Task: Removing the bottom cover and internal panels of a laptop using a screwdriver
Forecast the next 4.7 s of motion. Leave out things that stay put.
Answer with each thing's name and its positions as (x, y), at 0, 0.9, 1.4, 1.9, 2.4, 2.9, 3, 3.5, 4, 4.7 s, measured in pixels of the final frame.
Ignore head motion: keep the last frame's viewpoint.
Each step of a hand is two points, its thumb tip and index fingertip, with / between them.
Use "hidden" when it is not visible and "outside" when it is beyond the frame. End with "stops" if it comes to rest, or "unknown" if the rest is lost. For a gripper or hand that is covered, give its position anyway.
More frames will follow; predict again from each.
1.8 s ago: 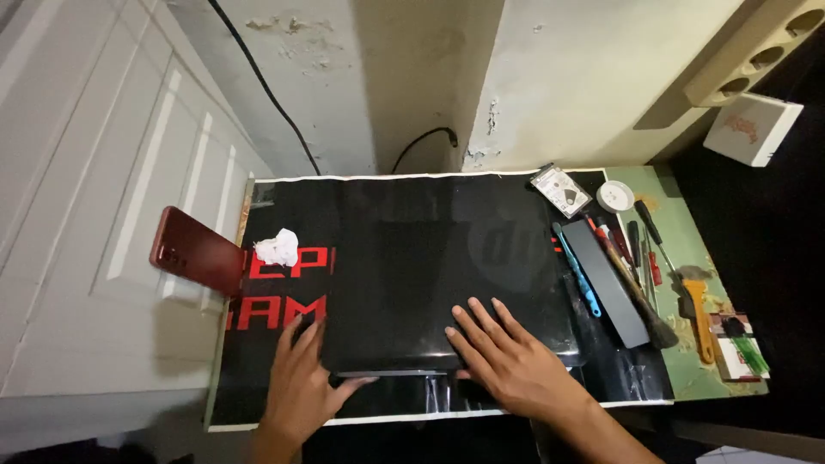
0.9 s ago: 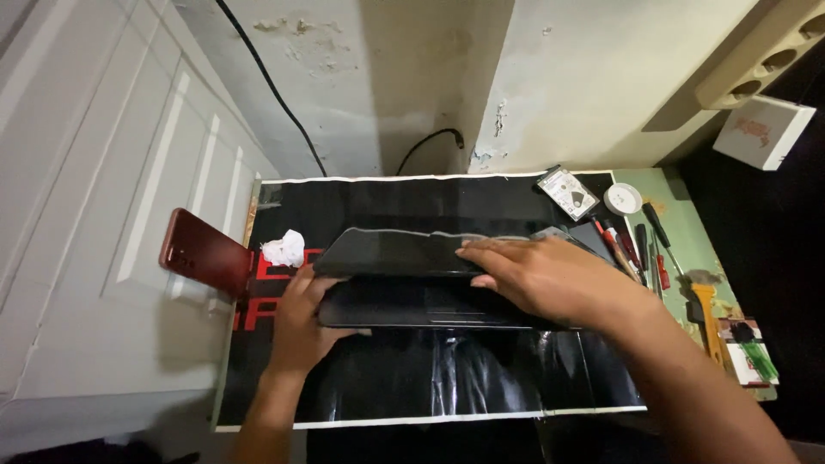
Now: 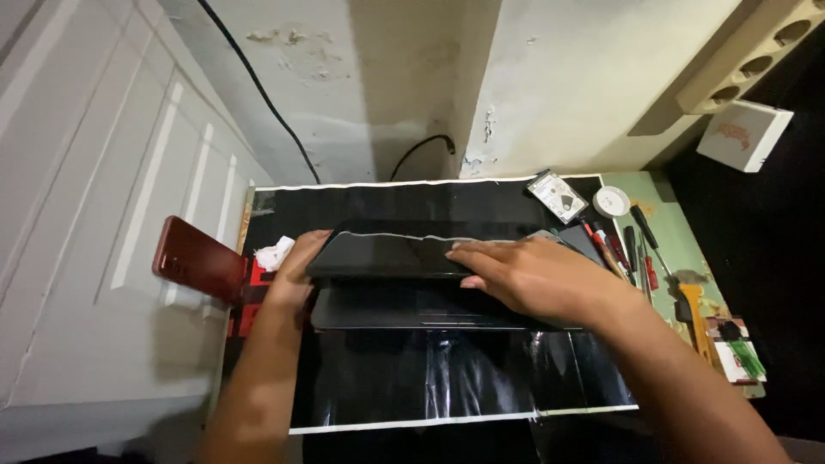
black HP laptop: (451, 281) (456, 277) (456, 283) (452, 276) (460, 283) (461, 286) (460, 287) (463, 278) (466, 272) (439, 283)
left hand: (333, 232)/(341, 233) (332, 275)/(335, 287) (338, 323)/(347, 280) (336, 297)/(343, 278) (334, 299)/(345, 281) (340, 305)/(345, 282) (341, 309)/(343, 290) (335, 305)/(335, 274) (343, 303)/(338, 286) (329, 350)/(306, 319)
right hand: (465, 286)/(452, 258) (477, 237)/(482, 248) (477, 248)/(475, 254) (498, 248)/(504, 237) (569, 329)/(580, 286) (555, 310)/(568, 278) (556, 312)/(571, 279) (558, 304)/(574, 278) (567, 306)/(586, 282) (556, 341)/(569, 316)

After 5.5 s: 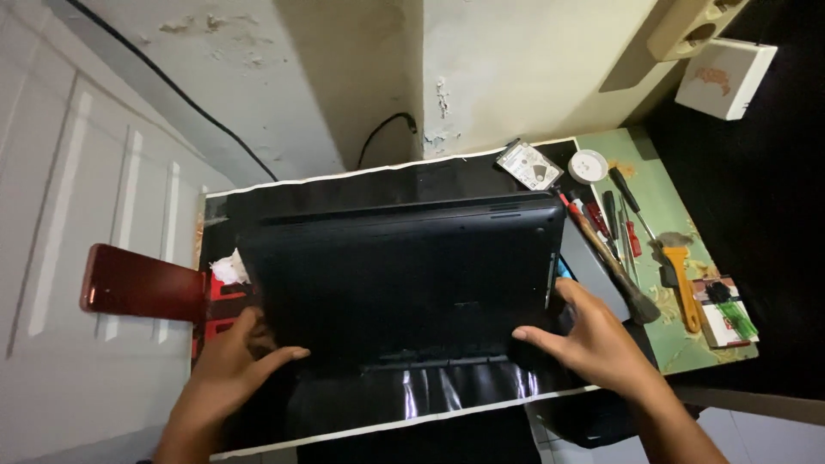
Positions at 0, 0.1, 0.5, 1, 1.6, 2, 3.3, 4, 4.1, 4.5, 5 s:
black HP laptop: (406, 284) (404, 284) (401, 282) (404, 294) (427, 303) (431, 299) (411, 281) (406, 288) stops
brown wooden-handled paintbrush: (616, 272) (616, 272) (616, 272) (616, 272) (616, 272) (616, 272) (616, 272) (616, 272) (616, 272) (609, 256) (626, 241)
left hand: (302, 355)/(279, 330) (297, 352)/(280, 328) (292, 347)/(278, 319) (305, 367)/(275, 334) (324, 383)/(294, 343) (330, 382)/(298, 347) (321, 322)/(299, 319) (322, 315)/(291, 326) (322, 316)/(293, 334) (275, 340)/(261, 336) (287, 347)/(277, 342)
right hand: (521, 336)/(527, 301) (521, 339)/(534, 310) (522, 334)/(523, 286) (528, 333)/(526, 283) (536, 321)/(533, 280) (540, 318)/(535, 278) (498, 287)/(517, 283) (497, 292)/(525, 272) (503, 294)/(523, 276) (620, 283)/(633, 265) (650, 268)/(646, 268)

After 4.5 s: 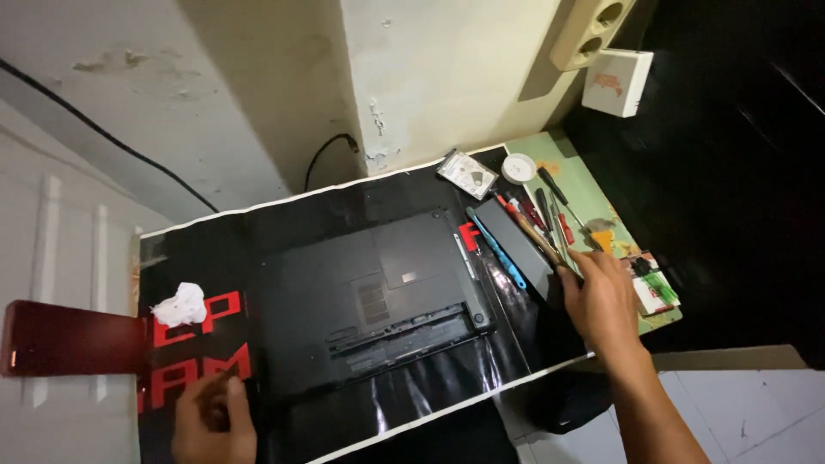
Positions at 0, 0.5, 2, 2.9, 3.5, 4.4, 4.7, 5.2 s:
brown wooden-handled paintbrush: (547, 247) (558, 233) (567, 196) stops
long dark grey case: (518, 250) (518, 250) (509, 237) (509, 236) (509, 236) (516, 247) stops
blue toothbrush: (498, 251) (498, 251) (498, 251) (498, 251) (484, 235) (489, 248) stops
left hand: (234, 379)/(219, 377) (248, 384)/(237, 380) stops
right hand: (561, 271)/(570, 254) (584, 255)/(582, 255) (519, 276)/(538, 247) (536, 251)/(540, 259) (497, 279)/(496, 256) (526, 220)/(543, 219) (460, 189)/(474, 161) (470, 156)/(459, 173)

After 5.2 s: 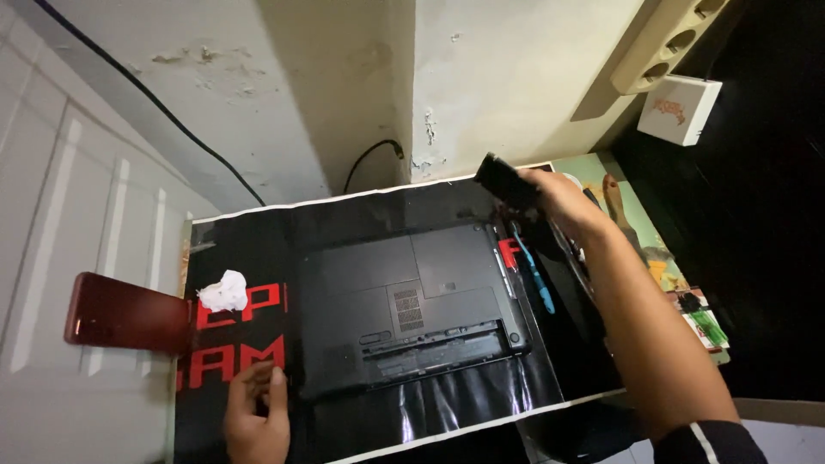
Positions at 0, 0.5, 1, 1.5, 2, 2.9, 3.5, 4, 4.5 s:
small red-handled screwdriver: hidden hidden hidden hidden hidden (574, 250) (509, 298) (558, 288) (440, 313)
right hand: (519, 172)/(505, 188) (499, 209)/(502, 177) (524, 193)/(520, 178) (586, 271)/(586, 260) (591, 256)/(591, 249) (595, 248)/(588, 227) (534, 290)/(526, 274) (559, 287)/(589, 263) (439, 325)/(450, 286)

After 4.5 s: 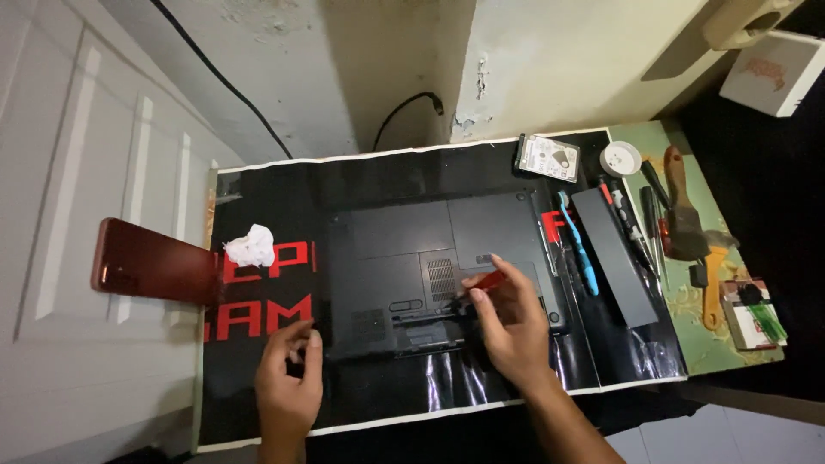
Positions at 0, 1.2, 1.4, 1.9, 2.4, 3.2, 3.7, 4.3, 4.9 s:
small red-handled screwdriver: (477, 286) (433, 306) (421, 309) (436, 302) (441, 305) (455, 303) (442, 307) (443, 302) (438, 299)
left hand: (315, 339)/(311, 323) (303, 353)/(300, 341) (366, 345)/(371, 332) (419, 317)/(432, 301) (412, 315)/(421, 298) (444, 327)/(442, 310) (437, 325)/(437, 315) (423, 324)/(436, 316) (428, 320)/(432, 315)
right hand: (474, 299)/(490, 259) (431, 323)/(427, 293) (425, 315)/(414, 292) (440, 306)/(437, 282) (448, 311)/(450, 285) (447, 311)/(459, 282) (440, 311)/(445, 288) (443, 308)/(445, 287) (439, 307)/(439, 283)

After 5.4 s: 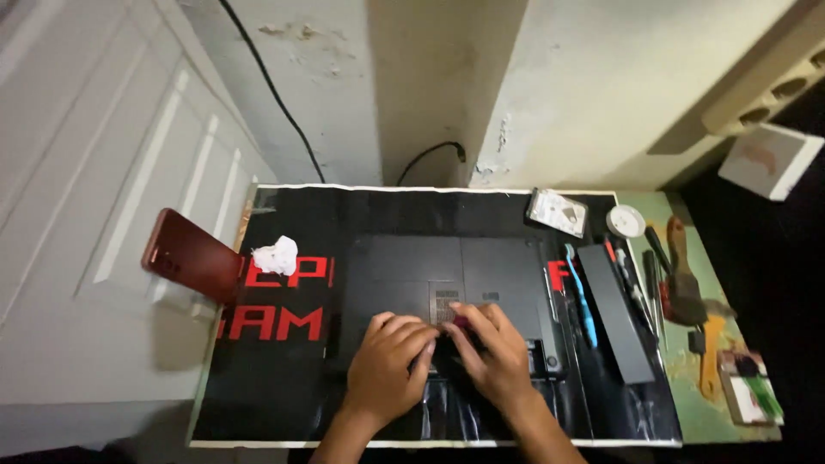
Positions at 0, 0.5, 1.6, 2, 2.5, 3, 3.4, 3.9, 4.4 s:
small red-handled screwdriver: (458, 324) (457, 325) (450, 329) (451, 330) (450, 330) (445, 329) (443, 324) (436, 327) (443, 334)
left hand: (432, 344)/(441, 333) (431, 345)/(439, 333) (436, 347)/(441, 333) (437, 347)/(444, 332) (441, 348)/(442, 332) (442, 338)/(448, 335) (441, 337)/(442, 339) (445, 332)/(438, 328) (457, 343)/(438, 337)
right hand: (449, 328)/(456, 303) (449, 327)/(456, 307) (445, 332)/(452, 311) (446, 334)/(452, 311) (442, 336)/(450, 313) (442, 335)/(447, 316) (439, 330)/(445, 311) (444, 334)/(436, 312) outside

